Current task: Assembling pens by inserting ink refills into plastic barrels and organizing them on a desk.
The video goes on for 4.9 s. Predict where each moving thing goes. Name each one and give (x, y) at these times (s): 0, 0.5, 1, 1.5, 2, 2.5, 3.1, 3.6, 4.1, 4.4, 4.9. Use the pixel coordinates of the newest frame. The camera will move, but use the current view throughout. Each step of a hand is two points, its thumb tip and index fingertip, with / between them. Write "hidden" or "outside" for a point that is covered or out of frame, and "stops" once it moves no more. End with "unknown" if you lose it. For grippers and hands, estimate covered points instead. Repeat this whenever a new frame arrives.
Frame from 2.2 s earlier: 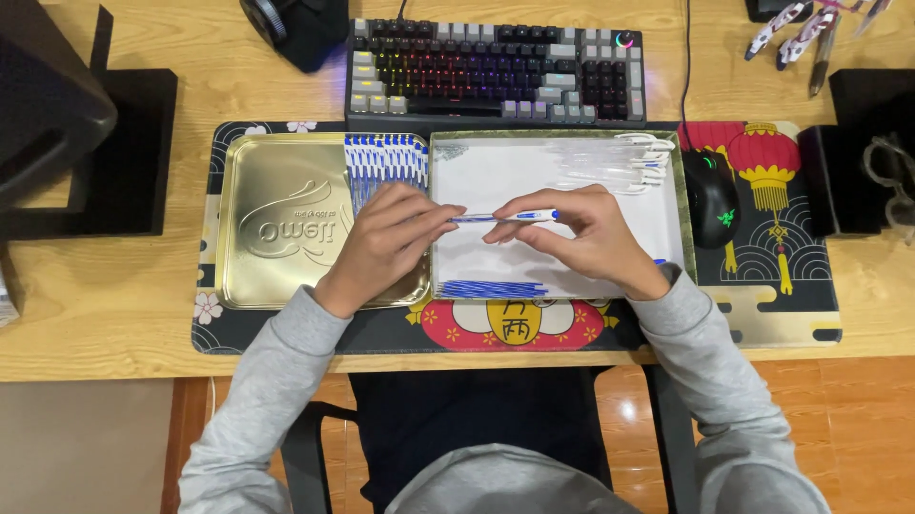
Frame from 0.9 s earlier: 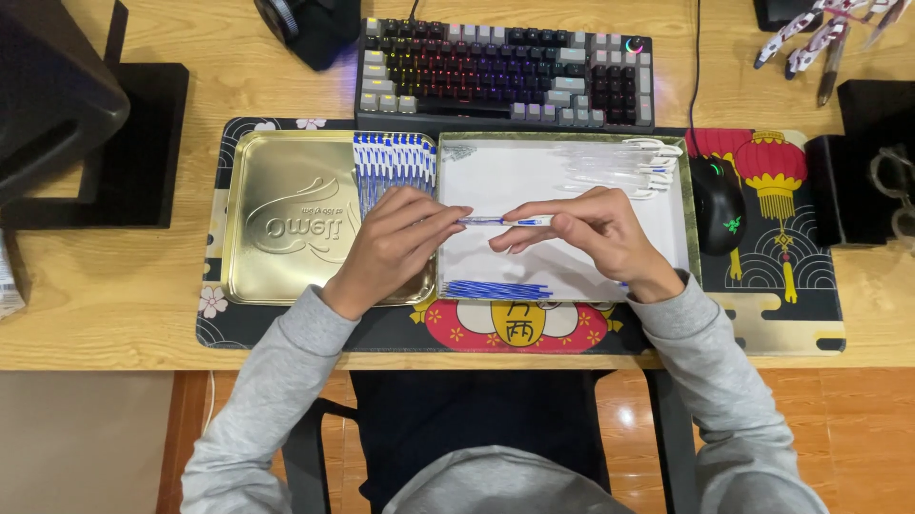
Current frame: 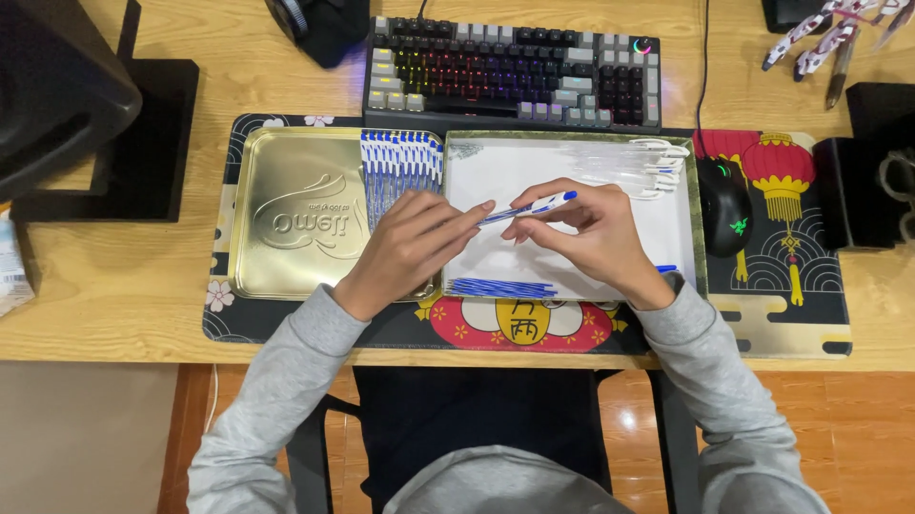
blue and white pen: (523, 210) (494, 194) (415, 149) (340, 173) (361, 185) (361, 185) (361, 185) hidden hidden hidden hidden
clear pen barrel with white clip: hidden hidden hidden hidden hidden hidden (599, 187) (428, 211) (422, 177) (422, 176) (417, 165)
left hand: (471, 232)/(489, 209) (467, 223)/(479, 194) (416, 191)/(405, 131) (350, 191)/(338, 157) (364, 190)/(355, 159) (350, 181)/(347, 151) (339, 178)/(344, 146) (402, 212)/(416, 190) (378, 189)/(387, 179) (374, 185)/(383, 175) (370, 184)/(378, 172)
right hand: (519, 225)/(511, 206) (565, 190)/(500, 200) (550, 190)/(501, 187) (548, 182)/(506, 205) (536, 192)/(504, 210) (573, 188)/(569, 179) (579, 193)/(583, 183) (423, 215)/(420, 214) (466, 138)/(454, 159) (471, 154)/(475, 175) (480, 167)/(473, 167)

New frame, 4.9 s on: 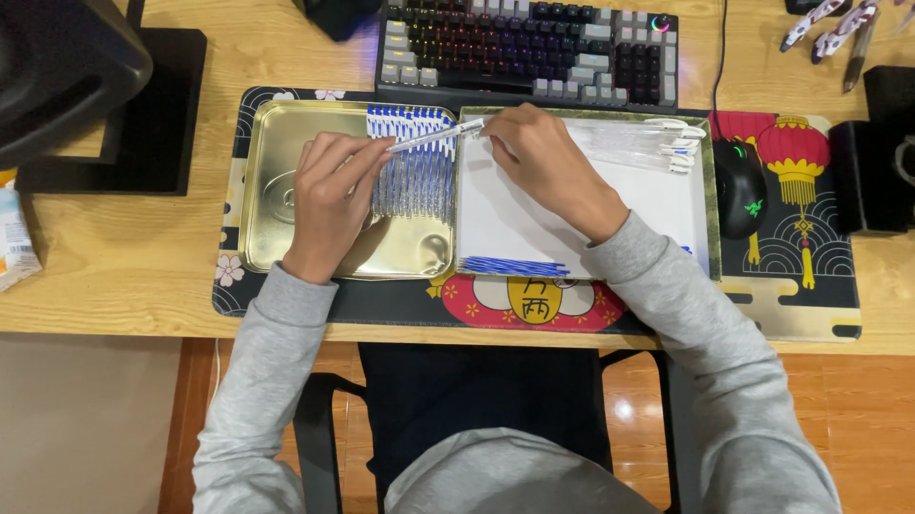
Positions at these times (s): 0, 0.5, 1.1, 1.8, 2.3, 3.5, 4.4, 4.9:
right hand: (496, 141)/(489, 141) (496, 148)/(485, 139) (499, 157)/(490, 144) (506, 152)/(497, 146) (523, 140)/(509, 144) (514, 140)/(511, 129) (498, 131)/(484, 112) (501, 133)/(486, 117)

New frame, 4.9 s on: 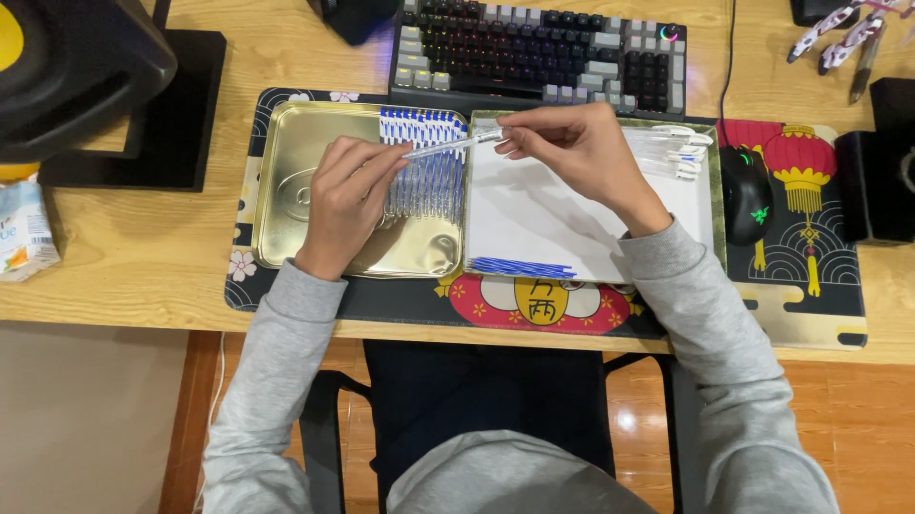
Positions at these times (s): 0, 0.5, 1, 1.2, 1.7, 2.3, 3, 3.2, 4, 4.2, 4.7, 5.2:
clear pen barrel with white clip: (452, 146) (452, 146) (453, 149) (456, 155) (441, 158) (441, 164) (460, 168) (461, 172) stops
blue ink refill: hidden hidden hidden hidden hidden hidden hidden hidden (539, 200) (547, 176) (548, 159) (553, 164)
left hand: (401, 158)/(413, 146) (402, 160)/(414, 148) (402, 161)/(414, 148) (406, 163)/(421, 153) (415, 173)/(422, 159) (428, 181)/(429, 168) (430, 185)/(434, 174) stops
right hand: (512, 136)/(497, 119) (513, 135)/(499, 126) (515, 146)/(500, 132) (513, 159)/(498, 142) (531, 217)/(518, 198) (666, 274)/(666, 262) (582, 266)/(580, 256) (542, 271)/(539, 262) (554, 222)/(545, 208) (588, 166)/(581, 161) (593, 154)/(584, 148) (590, 163)/(581, 159)

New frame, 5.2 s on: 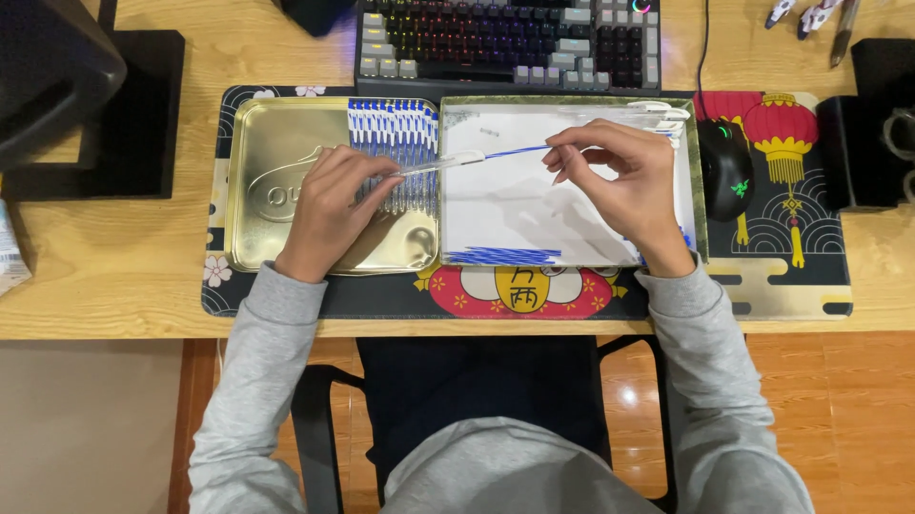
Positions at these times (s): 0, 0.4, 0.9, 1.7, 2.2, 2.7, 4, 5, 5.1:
clear pen barrel with white clip: (436, 166) (437, 160) (441, 171) (435, 169) (435, 165) (432, 164) (436, 164) (447, 183) (446, 186)
blue ink refill: (520, 150) (526, 143) (499, 162) (432, 170) (432, 167) (429, 164) hidden hidden hidden
blue pen plunger: hidden hidden hidden hidden hidden (660, 226) (515, 158) (499, 187) (497, 189)
right hand: (558, 147)/(548, 143) (571, 138)/(562, 132) (543, 157)/(532, 156) (639, 236)/(633, 231) (657, 231)/(648, 226) (659, 231)/(655, 232) (510, 161)/(500, 154) (507, 193)/(493, 191) (505, 197)/(489, 186)

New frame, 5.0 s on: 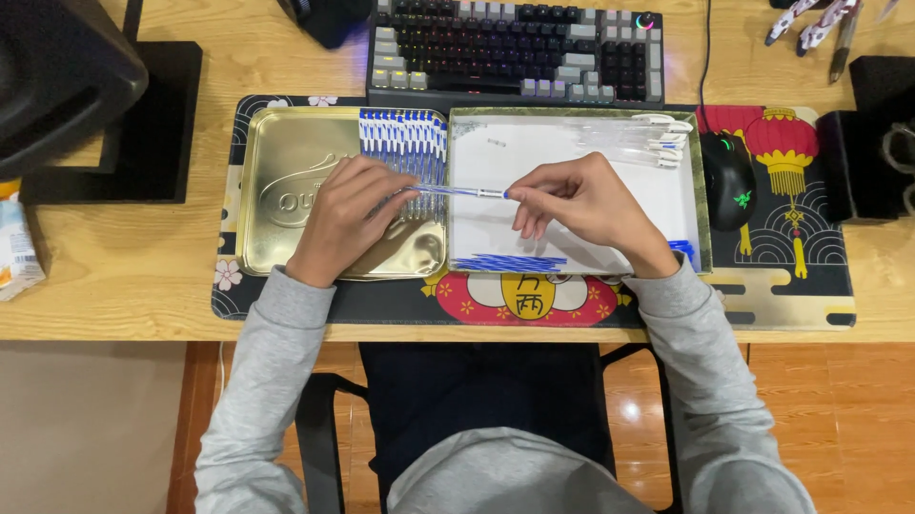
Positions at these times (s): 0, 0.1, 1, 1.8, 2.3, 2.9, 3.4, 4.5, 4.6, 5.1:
clear pen barrel with white clip: (457, 190) (456, 193) (445, 223) (451, 217) (455, 199) (323, 155) (353, 168) (357, 161) stops
blue pen plunger: (508, 194) (506, 197) (478, 253) (480, 229) (497, 201) (321, 114) hidden hidden hidden hidden
left hand: (415, 194)/(421, 185) (414, 193)/(419, 185) (422, 207)/(427, 200) (426, 210)/(429, 203) (420, 203)/(420, 195) (337, 194)/(324, 161) (357, 191)/(349, 159) (357, 183)/(354, 154) (357, 185)/(355, 152) (349, 179)/(349, 148)
right hand: (516, 200)/(503, 198) (514, 204)/(498, 193) (498, 248)/(451, 212) (457, 251)/(436, 205) (467, 229)/(448, 189) (508, 181)/(469, 163) (495, 186)/(474, 231) (591, 151)/(587, 141) (607, 154)/(607, 148) (581, 189)/(583, 175)

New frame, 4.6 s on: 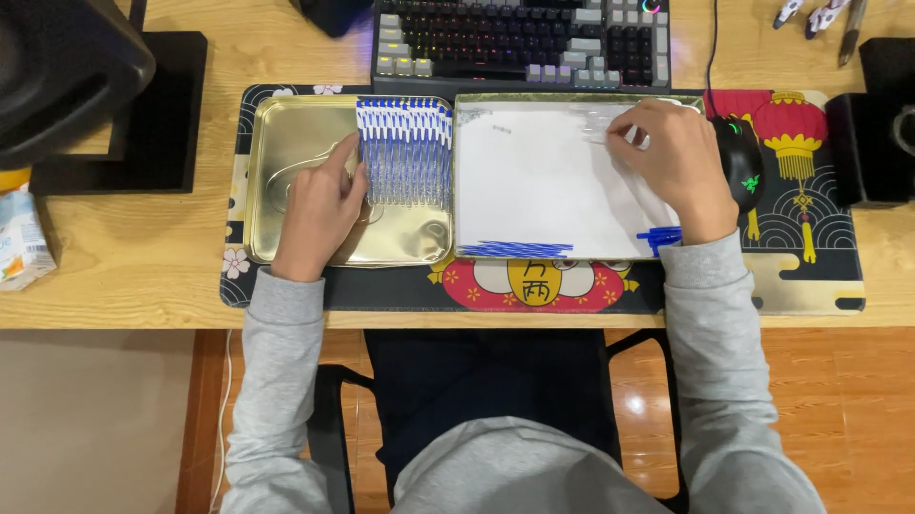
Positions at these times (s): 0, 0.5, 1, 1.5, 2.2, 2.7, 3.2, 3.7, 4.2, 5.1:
clear pen barrel with white clip: hidden (600, 164) (505, 172) (493, 131) (486, 137) (490, 137) (497, 131) (499, 133) (502, 141) (502, 121)
left hand: (363, 173)/(360, 140) (355, 166)/(354, 136) (457, 166)/(473, 146) (446, 134)/(453, 125) (443, 136)/(448, 127) (445, 136)/(450, 129) (449, 143)/(449, 130) (453, 147)/(452, 132) (457, 153)/(456, 140) (451, 148)/(453, 133)
right hand: (613, 140)/(612, 134) (587, 175)/(589, 161) (505, 179)/(508, 173) (514, 161)/(503, 121) (517, 187)/(499, 128) (536, 163)/(522, 143) (612, 101)/(594, 72) (631, 100)/(609, 71) (630, 100)/(606, 76) (575, 99)/(578, 91)

